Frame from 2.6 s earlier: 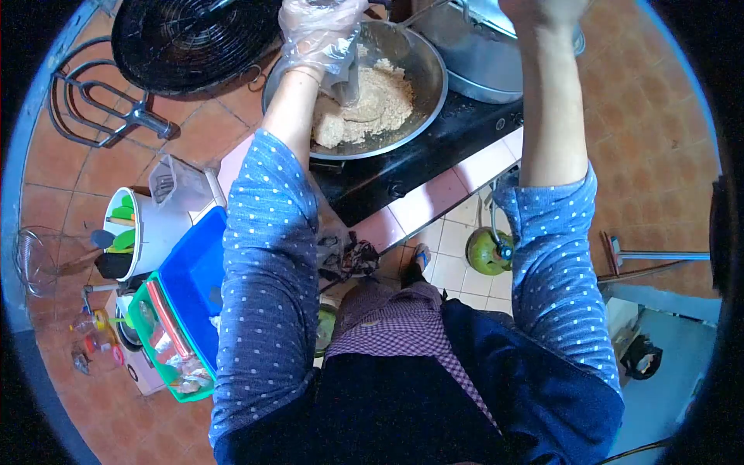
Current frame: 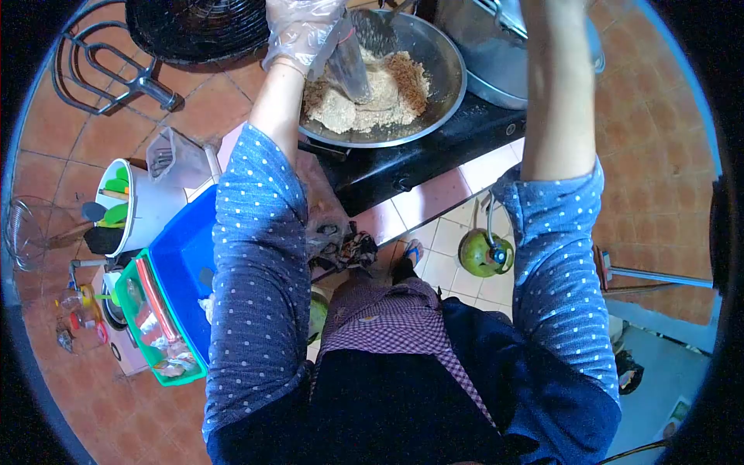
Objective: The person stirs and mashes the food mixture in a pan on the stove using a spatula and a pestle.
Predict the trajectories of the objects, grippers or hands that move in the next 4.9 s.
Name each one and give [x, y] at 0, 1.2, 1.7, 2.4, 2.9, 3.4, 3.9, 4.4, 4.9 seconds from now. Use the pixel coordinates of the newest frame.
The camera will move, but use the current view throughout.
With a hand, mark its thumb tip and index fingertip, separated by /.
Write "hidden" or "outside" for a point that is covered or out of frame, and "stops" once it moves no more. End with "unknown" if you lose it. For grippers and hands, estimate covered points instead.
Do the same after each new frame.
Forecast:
long-handled metal spatula: [393, 14] [404, 43] [408, 34] [365, 34] [387, 30] [383, 35] [384, 36] [391, 31] [395, 24]
plastic-wrapped wooden pestle: [339, 49] [346, 55] [305, 53] [312, 60] [317, 57] stops

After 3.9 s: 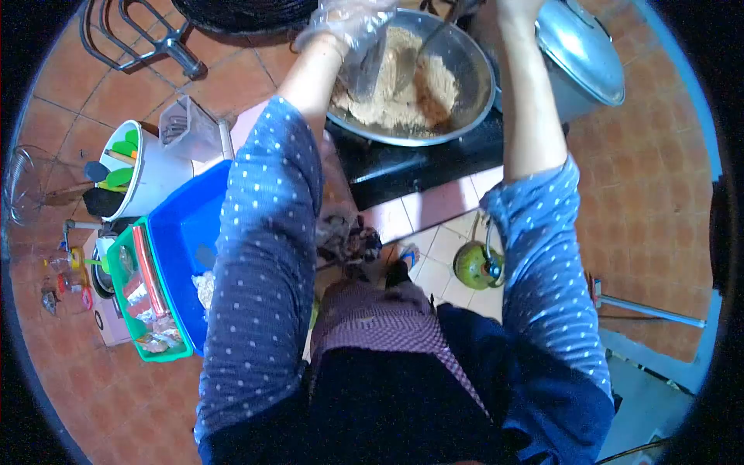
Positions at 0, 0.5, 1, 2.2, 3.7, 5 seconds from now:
long-handled metal spatula: [432, 37] [441, 33] [449, 28] [444, 35] [471, 106] [517, 94]
plastic-wrapped wooden pestle: [367, 51] [373, 48] [368, 48] [366, 49] [372, 32] [335, 39]
right hand: outside outside outside outside [513, 165]/[510, 134] [578, 75]/[581, 84]

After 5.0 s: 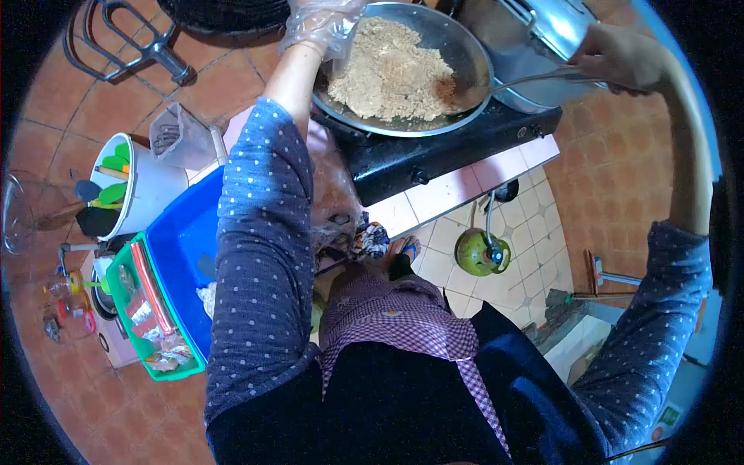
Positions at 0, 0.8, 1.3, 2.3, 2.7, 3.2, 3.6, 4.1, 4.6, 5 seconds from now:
long-handled metal spatula: [521, 81] [461, 108] [497, 89] [480, 101] [478, 95] [484, 107] [464, 114] [464, 112] [454, 98] [448, 104]
plastic-wrapped wooden pestle: [335, 33] [343, 14] [380, 16] [370, 29] [379, 15] [397, 16] [393, 26] [392, 30] [384, 39] [389, 31]
right hand: [579, 63]/[580, 70] [488, 134]/[485, 121] [546, 138]/[534, 107] [531, 152]/[519, 119] [535, 143]/[520, 117] [550, 168]/[532, 138] [515, 170]/[506, 141] [502, 159]/[496, 137] [509, 133]/[491, 113] [484, 151]/[483, 140]

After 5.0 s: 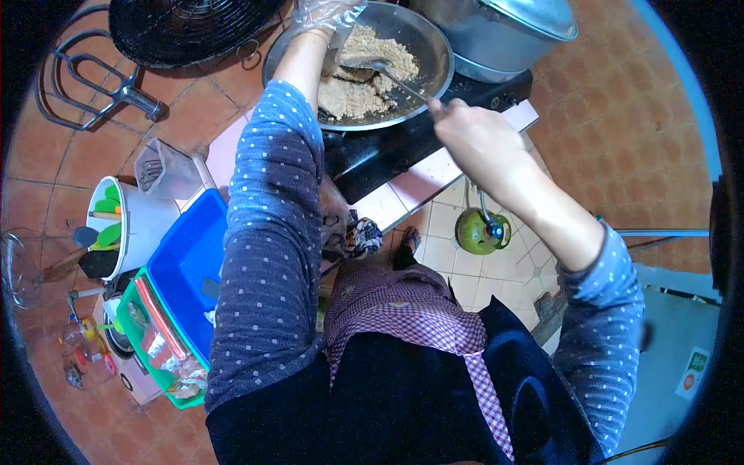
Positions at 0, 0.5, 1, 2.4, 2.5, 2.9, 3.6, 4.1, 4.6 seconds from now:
long-handled metal spatula: [405, 87] [395, 79] [414, 72] [394, 61] [401, 65] [443, 59] [482, 59] [408, 92] [443, 41]
plastic-wrapped wooden pestle: [336, 30] [337, 32] [335, 31] [319, 34] [313, 23] [292, 27] [285, 46] [287, 39] [291, 42]
right hand: [449, 125]/[447, 116] [431, 115]/[429, 112] [441, 106]/[438, 100] [434, 92]/[425, 90] [440, 95]/[430, 89] [498, 100]/[482, 80] [517, 58]/[515, 66] [442, 104]/[436, 102] [496, 52]/[483, 38]

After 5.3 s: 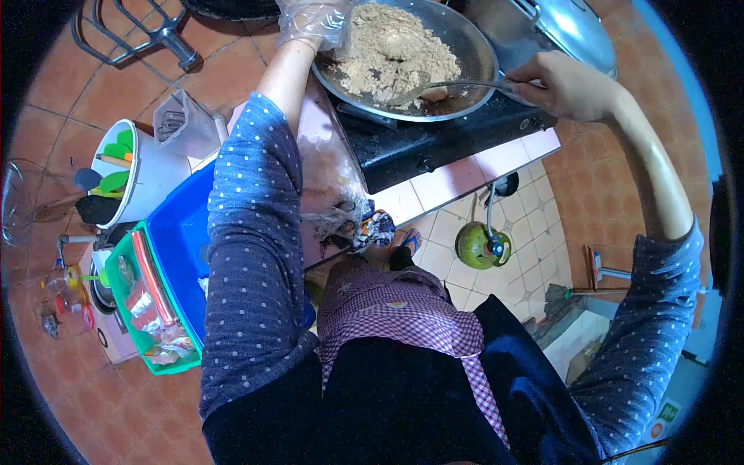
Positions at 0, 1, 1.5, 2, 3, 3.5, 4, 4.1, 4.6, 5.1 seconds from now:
long-handled metal spatula: [463, 83] [473, 64] [425, 94] [442, 67] [504, 47] [468, 52] [516, 46] [522, 48] [477, 69] [483, 69]
plastic-wrapped wooden pestle: [334, 26] [336, 26] [323, 15] [311, 2] [278, 10] [314, 8] [328, 3] [331, 6] [329, 2] outside
right hand: [517, 91]/[511, 82] [543, 79]/[525, 59] [492, 101]/[485, 97] [498, 96]/[482, 75] [550, 75]/[539, 60] [504, 79]/[496, 72] [560, 72]/[551, 57] [566, 63]/[555, 52] [513, 88]/[507, 84] [511, 91]/[503, 80]

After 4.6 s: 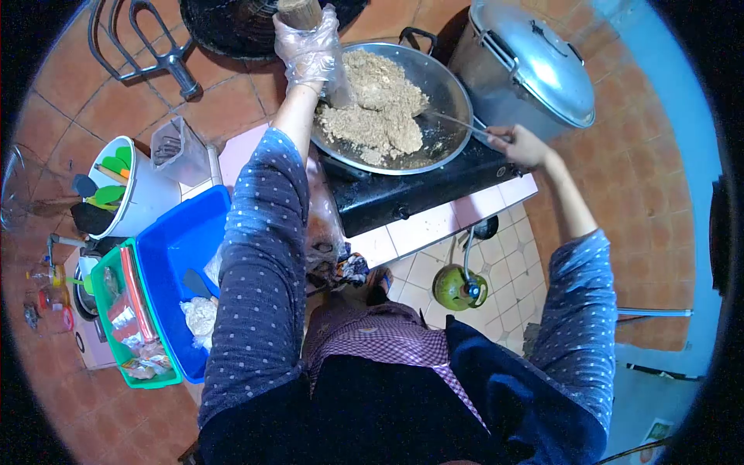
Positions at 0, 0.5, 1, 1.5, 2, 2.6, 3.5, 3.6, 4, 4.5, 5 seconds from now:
long-handled metal spatula: [455, 121] [459, 123] [485, 118] [483, 117] [488, 125] [498, 122] [369, 124] [375, 122] [421, 123] [458, 141] [409, 142]
plastic-wrapped wooden pestle: [321, 53] [360, 46] [383, 47] [367, 77] [348, 64] [320, 79] [301, 56] [298, 51] [290, 54] [363, 75] [357, 75]
left hand: [334, 9]/[293, 8] [393, 11]/[358, 2] [406, 6]/outside [407, 38]/[365, 15] [377, 23]/[333, 9] [340, 14]/outside outside outside outside [396, 31]/[363, 6] [396, 12]/outside
right hand: [488, 140]/[483, 135] [484, 144]/[478, 133] [515, 141]/[511, 130] [517, 139]/[526, 144] [526, 159]/[527, 157] [548, 118]/[554, 125] [396, 151]/[406, 158] [403, 146]/[405, 155] [454, 150]/[438, 155] [510, 203]/[499, 174] [457, 192]/[453, 172]

